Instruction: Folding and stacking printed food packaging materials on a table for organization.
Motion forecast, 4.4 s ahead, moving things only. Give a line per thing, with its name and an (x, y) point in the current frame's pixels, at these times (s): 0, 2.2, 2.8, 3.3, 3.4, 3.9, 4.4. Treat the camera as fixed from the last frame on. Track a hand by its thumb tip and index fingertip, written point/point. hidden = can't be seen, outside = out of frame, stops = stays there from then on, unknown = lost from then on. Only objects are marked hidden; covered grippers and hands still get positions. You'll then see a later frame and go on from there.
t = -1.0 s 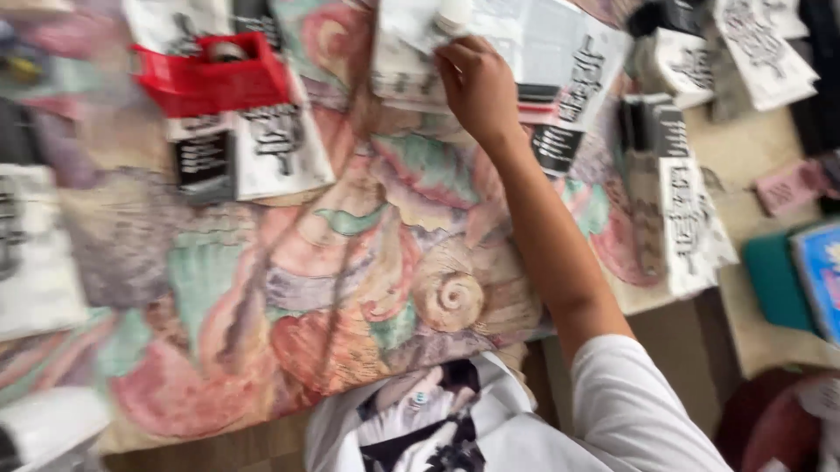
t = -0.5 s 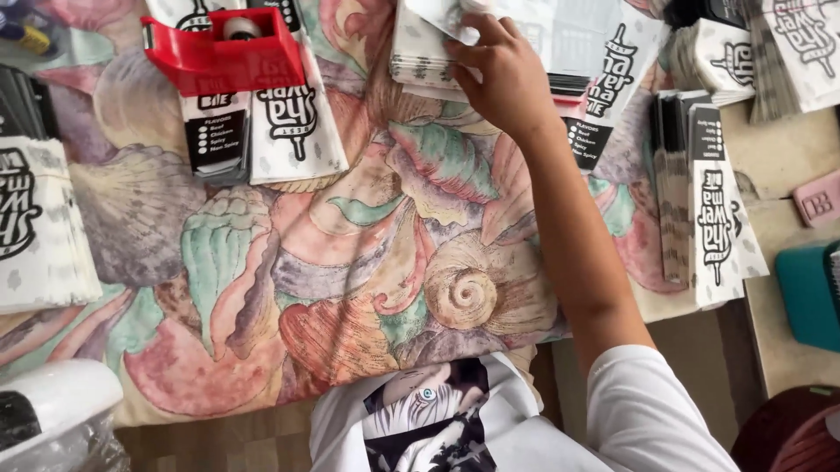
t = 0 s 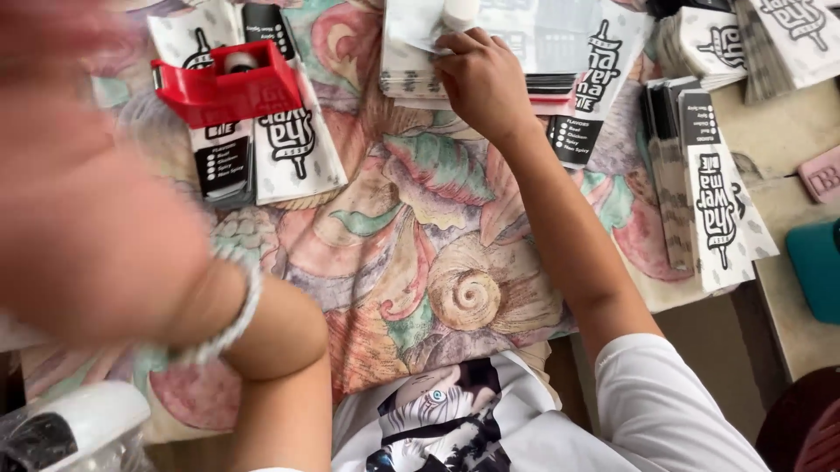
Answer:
printed shawarma paper wrapper: (488, 33) outside (474, 135) (458, 156) (457, 163) (464, 170) (462, 170)
small round white container: (461, 10) hidden (445, 22) stops
right hand: (437, 69)/(434, 70) (470, 69)/(485, 33) (561, 108)/(576, 87) (555, 129)/(566, 114) (548, 137)/(558, 127) (538, 173)/(551, 142) (531, 176)/(546, 146)

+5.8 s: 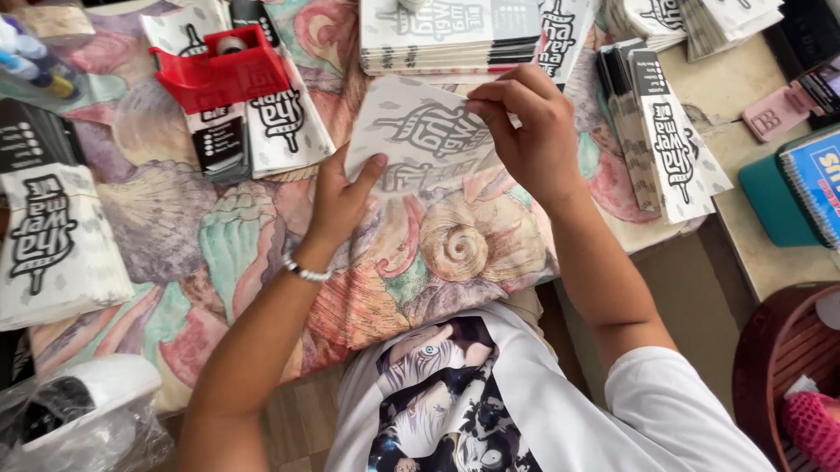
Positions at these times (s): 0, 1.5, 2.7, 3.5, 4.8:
printed shawarma paper wrapper: (433, 140) (428, 227) (454, 235) stops
left hand: (385, 162)/(387, 153) (359, 174)/(352, 151) (393, 172)/(397, 169) (398, 176)/(404, 173) (411, 201)/(427, 172)
right hand: (473, 98)/(475, 100) (415, 165)/(416, 165) (463, 175)/(455, 173) (480, 181)/(438, 175) (476, 183)/(443, 176)

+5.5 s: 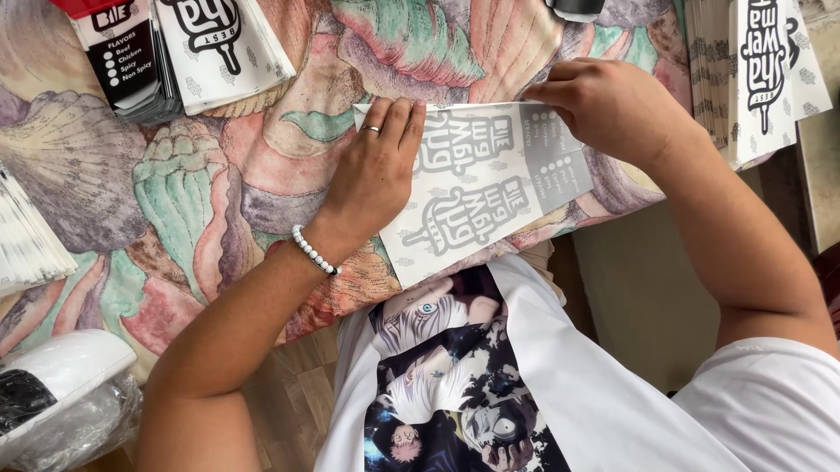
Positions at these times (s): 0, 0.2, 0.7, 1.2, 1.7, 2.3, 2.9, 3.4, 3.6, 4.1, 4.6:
printed shawarma paper wrapper: (475, 184) (474, 184) (473, 187) (473, 184) (480, 181) (466, 186) (462, 179) (461, 180) (459, 177) (480, 184) (480, 184)
left hand: (401, 145)/(422, 102) (402, 143)/(422, 100) (394, 132)/(443, 104) (413, 136)/(463, 104) (413, 140)/(462, 105) (413, 125)/(432, 108) (406, 129)/(427, 106) (383, 152)/(381, 107) (309, 143)/(311, 113) (285, 193)/(221, 120) (316, 148)/(303, 117)
right hand: (562, 98)/(525, 95) (557, 113)/(520, 100) (560, 119)/(510, 103) (553, 121)/(493, 102) (599, 128)/(586, 113) (487, 149)/(473, 111) (468, 134)/(464, 111) (566, 128)/(563, 104) (567, 128)/(561, 101) (593, 135)/(583, 114) (594, 137)/(586, 113)

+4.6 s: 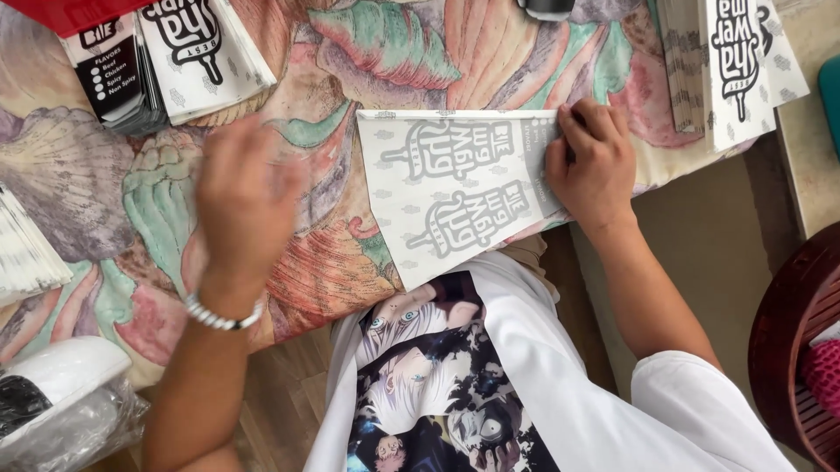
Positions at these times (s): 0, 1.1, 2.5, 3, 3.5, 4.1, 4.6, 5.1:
printed shawarma paper wrapper: (459, 186) (472, 186) (404, 23) (455, 90) (435, 113) (446, 112) (450, 113) (442, 116)
left hand: (293, 156)/(278, 127) (440, 152)/(440, 110) (326, 67)/(339, 72) (129, 97)/(237, 15) (333, 105)/(333, 96) (354, 152)/(357, 148) (361, 174)/(364, 171) (361, 179)/(364, 176)
right hand: (567, 136)/(558, 113) (578, 126)/(567, 118) (449, 52)/(457, 33) (506, 66)/(521, 22) (422, 58)/(415, 34) (405, 202)/(397, 189) (404, 200)/(398, 184) (416, 184)/(412, 177)

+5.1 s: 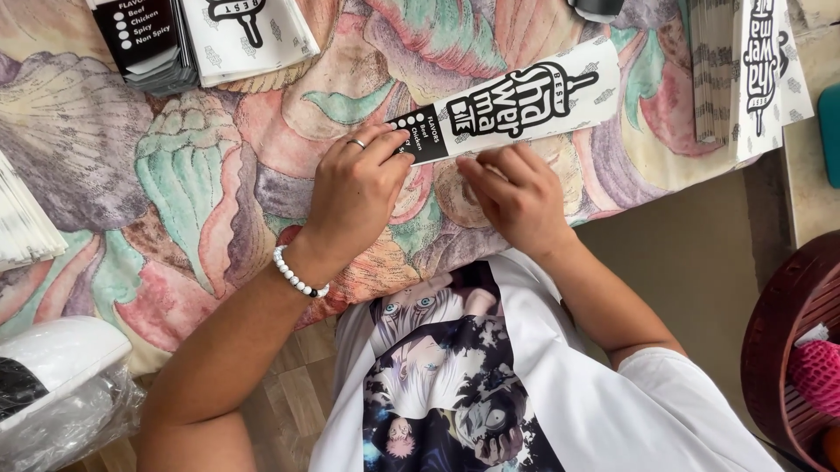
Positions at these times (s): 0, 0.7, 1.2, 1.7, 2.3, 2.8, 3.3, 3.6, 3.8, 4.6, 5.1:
left hand: (405, 163)/(407, 160) (406, 163)/(406, 164) (399, 167)/(404, 168) (401, 166)/(405, 157) (404, 163)/(412, 155) (406, 166)/(421, 154) (408, 166)/(424, 152) (404, 173)/(421, 154) (407, 178)/(428, 154) (390, 171)/(435, 159) (394, 160)/(424, 146)
right hand: (465, 171)/(461, 165) (484, 148)/(478, 148) (505, 145)/(498, 143) (543, 136)/(537, 134) (558, 131)/(548, 135) (553, 137)/(545, 139) (438, 124)/(426, 115) (563, 56)/(534, 59) (610, 43)/(583, 34) (573, 128)/(554, 127) (548, 118)/(534, 112)

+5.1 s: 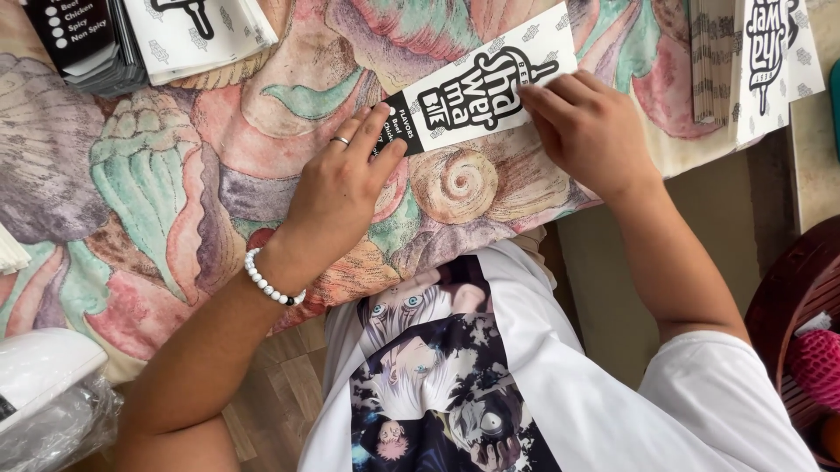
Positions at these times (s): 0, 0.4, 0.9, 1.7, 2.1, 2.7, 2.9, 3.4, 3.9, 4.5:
printed shawarma paper wrapper: (472, 93) (475, 94) (475, 93) (460, 102) (460, 99) (467, 97) (468, 92) (471, 94) (461, 120) (498, 123)
left hand: (368, 156)/(399, 140) (367, 161)/(406, 147) (390, 178)/(429, 143) (365, 164)/(381, 127) (358, 163)/(370, 119) (363, 170)/(407, 128) (379, 173)/(413, 144) (381, 129)/(376, 101) (446, 112)/(454, 107) (422, 118)/(424, 118)
right hand: (533, 104)/(518, 98) (466, 73)/(437, 72) (514, 111)/(515, 108) (511, 121)/(480, 99) (491, 75)/(474, 72) (530, 142)/(509, 131) (548, 137)/(537, 133) (550, 139)/(538, 133) (474, 109)/(484, 89) (570, 114)/(577, 116)

